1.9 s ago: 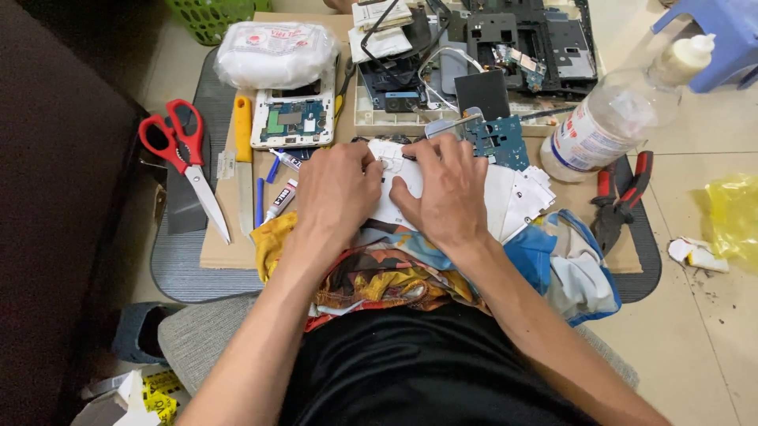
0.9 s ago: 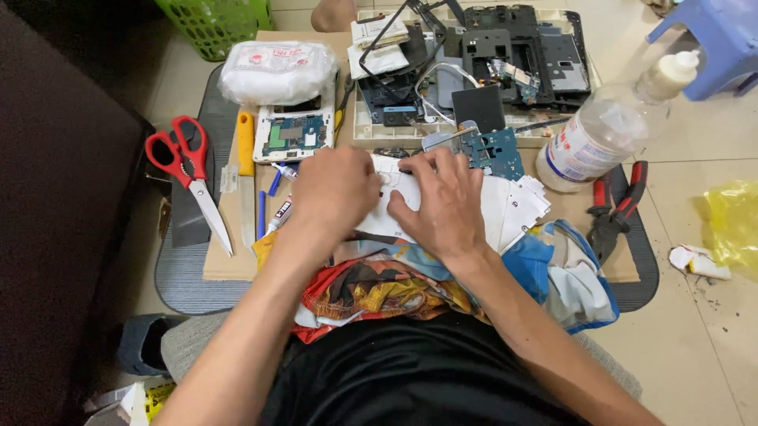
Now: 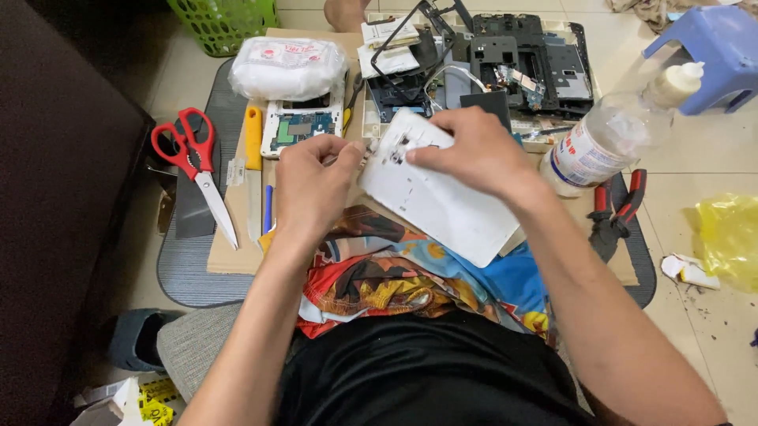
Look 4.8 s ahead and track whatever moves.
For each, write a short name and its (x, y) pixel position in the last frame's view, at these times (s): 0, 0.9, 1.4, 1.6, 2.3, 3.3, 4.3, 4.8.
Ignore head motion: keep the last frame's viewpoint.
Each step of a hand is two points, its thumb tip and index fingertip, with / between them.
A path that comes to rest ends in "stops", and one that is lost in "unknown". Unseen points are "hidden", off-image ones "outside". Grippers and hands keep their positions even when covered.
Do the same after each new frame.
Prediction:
white tablet body: (441, 188) (438, 201) (433, 203) stops
left hand: (349, 150)/(360, 155) (421, 151)/(416, 160) (422, 149)/(412, 162) (426, 150)/(414, 166) (420, 151)/(410, 160) (417, 154)/(416, 162) stops
right hand: (413, 161)/(426, 149) (439, 150)/(433, 154) (441, 151)/(435, 155) (443, 150)/(437, 154) (441, 150)/(435, 152) (440, 154)/(434, 158) stops

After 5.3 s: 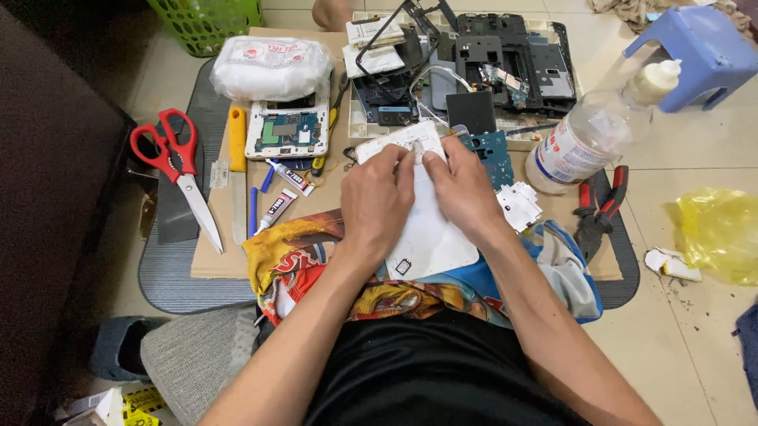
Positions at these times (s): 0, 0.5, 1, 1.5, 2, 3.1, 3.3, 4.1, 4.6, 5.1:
left hand: (403, 153)/(410, 160) (412, 156)/(414, 162) (412, 158)/(416, 158) (356, 135)/(362, 137) (374, 147)/(377, 148) (377, 147)/(377, 147) (377, 147)/(375, 147) (380, 148)/(378, 148) stops
right hand: (435, 151)/(429, 155) (436, 155)/(428, 157) (435, 157)/(428, 158) (426, 146)/(434, 128) (405, 146)/(404, 143) (412, 137)/(410, 145) (423, 135)/(422, 137) (437, 119)/(428, 130) (420, 139)/(415, 132) (420, 138)/(420, 136)

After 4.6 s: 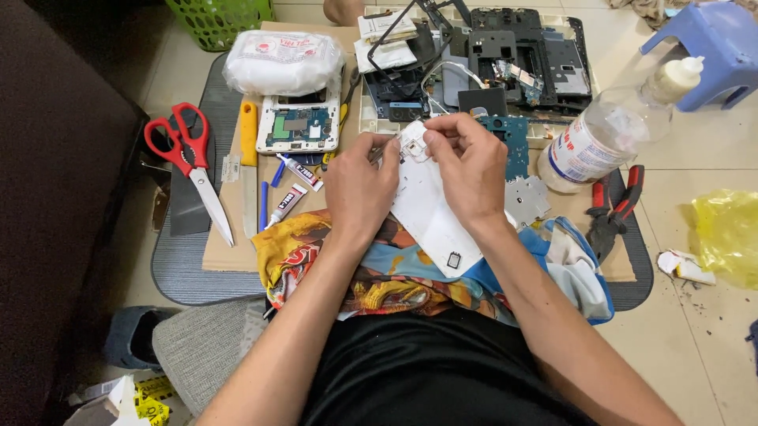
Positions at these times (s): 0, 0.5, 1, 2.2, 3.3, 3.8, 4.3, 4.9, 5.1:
left hand: (390, 145)/(387, 145) (393, 145)/(389, 145) (394, 148)/(390, 147) (396, 151)/(385, 152) (415, 157)/(408, 156) (409, 159)/(404, 161) (411, 154)/(401, 158) (411, 157)/(401, 160) (411, 162)/(402, 169)
right hand: (430, 135)/(425, 128) (430, 134)/(430, 132) (404, 129)/(409, 119) (413, 161)/(426, 143) (432, 147)/(426, 145) (426, 153)/(423, 142) (411, 159)/(428, 141) stops

